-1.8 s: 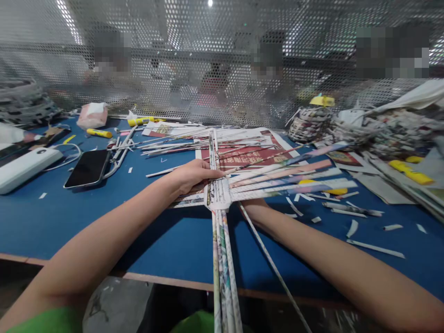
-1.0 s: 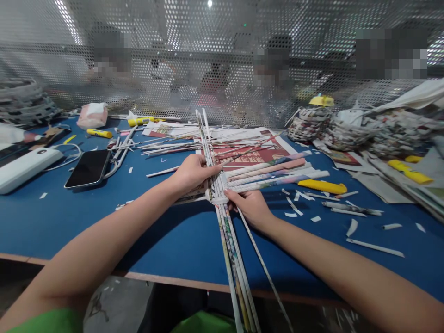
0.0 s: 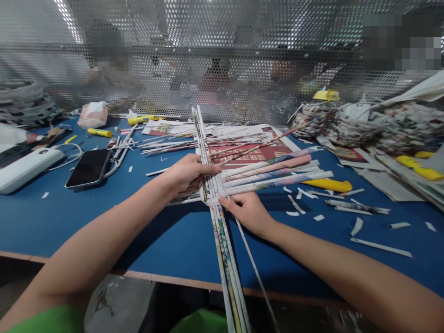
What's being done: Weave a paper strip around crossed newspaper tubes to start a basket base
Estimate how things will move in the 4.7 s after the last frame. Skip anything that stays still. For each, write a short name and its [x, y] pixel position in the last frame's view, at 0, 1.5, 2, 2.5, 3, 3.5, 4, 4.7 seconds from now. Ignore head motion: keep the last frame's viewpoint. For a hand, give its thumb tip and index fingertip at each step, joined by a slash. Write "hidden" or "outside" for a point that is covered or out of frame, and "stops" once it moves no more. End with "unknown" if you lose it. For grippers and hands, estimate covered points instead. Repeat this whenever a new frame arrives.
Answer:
cross-shaped woven newspaper tube basket base: [213, 190] [215, 194] [217, 198] [215, 186] [212, 182] [211, 182] [212, 181] [224, 163]
left hand: [222, 171]/[219, 170] [221, 179]/[215, 178] [223, 181]/[220, 180] [217, 171]/[212, 169] [210, 166]/[209, 164] [210, 164]/[208, 164] [212, 163]/[210, 165] [209, 145]/[216, 157]
right hand: [219, 198]/[241, 214] [231, 189]/[236, 195] [236, 180]/[236, 185] [237, 190]/[226, 182] [235, 193]/[234, 191] [222, 188]/[231, 190] [222, 180]/[223, 190] [229, 158]/[238, 163]

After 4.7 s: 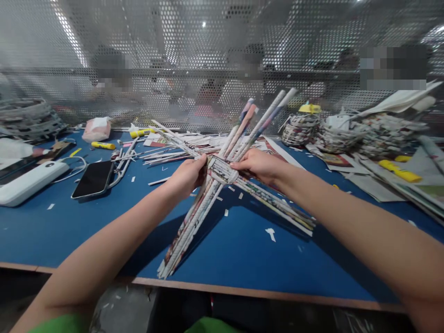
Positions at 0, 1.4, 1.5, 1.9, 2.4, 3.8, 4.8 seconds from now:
cross-shaped woven newspaper tube basket base: [221, 171] [219, 195] [219, 195] [212, 197] [213, 195] [208, 194] [216, 198]
left hand: [207, 155]/[213, 166] [219, 186]/[209, 189] [219, 185]/[208, 189] [216, 190]/[215, 187] [219, 187]/[219, 181] [217, 182]/[215, 177] [226, 185]/[224, 178]
right hand: [225, 167]/[233, 170] [228, 187]/[235, 193] [226, 187]/[232, 191] [221, 187]/[221, 191] [223, 183]/[229, 189] [243, 174]/[243, 178] [237, 183]/[228, 187]

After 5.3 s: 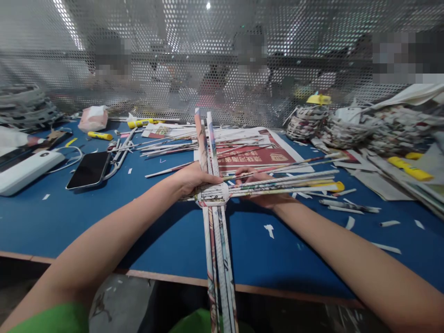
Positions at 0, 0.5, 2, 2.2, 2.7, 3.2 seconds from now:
cross-shaped woven newspaper tube basket base: [213, 194] [213, 191] [213, 188] [213, 185] [211, 185] [208, 193]
left hand: [225, 183]/[226, 172] [223, 177]/[223, 170] [223, 176]/[222, 168] [221, 173]/[220, 166] [223, 169]/[220, 161] [220, 181]/[218, 174]
right hand: [245, 176]/[235, 179] [240, 172]/[247, 175] [229, 172]/[231, 179] [229, 172]/[228, 177] [226, 172]/[224, 175] [232, 192]/[219, 192]

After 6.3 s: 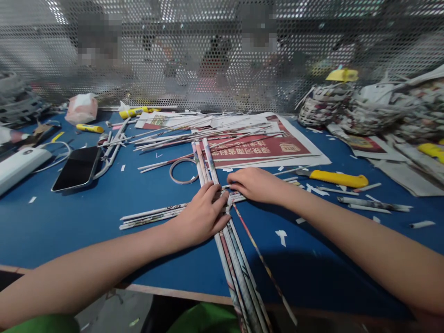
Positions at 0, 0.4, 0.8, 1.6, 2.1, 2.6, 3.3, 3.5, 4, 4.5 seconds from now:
left hand: [230, 216]/[231, 195] [232, 217]/[231, 195] [231, 217]/[230, 196] [231, 218]/[228, 199] [231, 217]/[227, 198] [230, 217]/[227, 203] [232, 217]/[237, 196] [233, 216]/[236, 195] [232, 217]/[236, 196] [229, 216]/[235, 206]
right hand: [232, 185]/[234, 188] [234, 184]/[235, 189] [235, 187]/[234, 191] [229, 187]/[229, 189] [234, 190]/[231, 194] [243, 209]/[234, 204] [242, 226]/[234, 215] [252, 226]/[235, 213] [244, 231]/[236, 226] [249, 235]/[238, 231]

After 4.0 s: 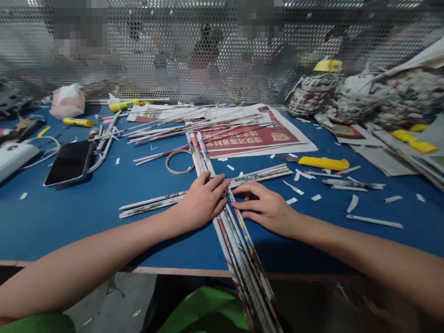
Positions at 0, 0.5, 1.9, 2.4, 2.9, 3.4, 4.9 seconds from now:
cross-shaped woven newspaper tube basket base: [215, 189] [216, 189] [219, 188] [218, 187] [217, 189] [218, 190] [231, 170]
left hand: [229, 200]/[231, 182] [226, 200]/[231, 191] [226, 200]/[236, 193] [210, 187]/[230, 190] [204, 178]/[198, 172] [211, 184]/[205, 185] [219, 175]/[226, 162]
right hand: [240, 211]/[233, 208] [245, 215]/[234, 212] [253, 220]/[243, 225] [255, 223]/[243, 229] [241, 220]/[241, 225] [240, 210]/[240, 202] unknown

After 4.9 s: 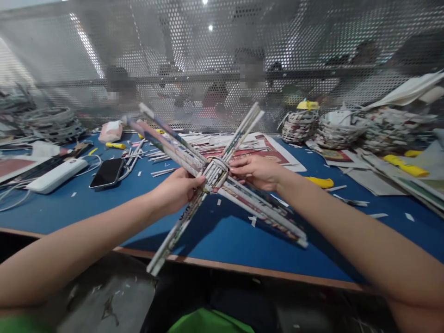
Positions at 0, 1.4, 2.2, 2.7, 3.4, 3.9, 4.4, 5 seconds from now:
cross-shaped woven newspaper tube basket base: [216, 175] [213, 192] [208, 192] [210, 195] [215, 198] [216, 198] [217, 197] [215, 191]
left hand: [207, 178]/[213, 170] [217, 177]/[211, 179] [212, 177]/[204, 178] [215, 178]/[207, 179] [216, 180]/[208, 182] [219, 179]/[215, 180] [220, 177]/[215, 180] [217, 173]/[215, 173]

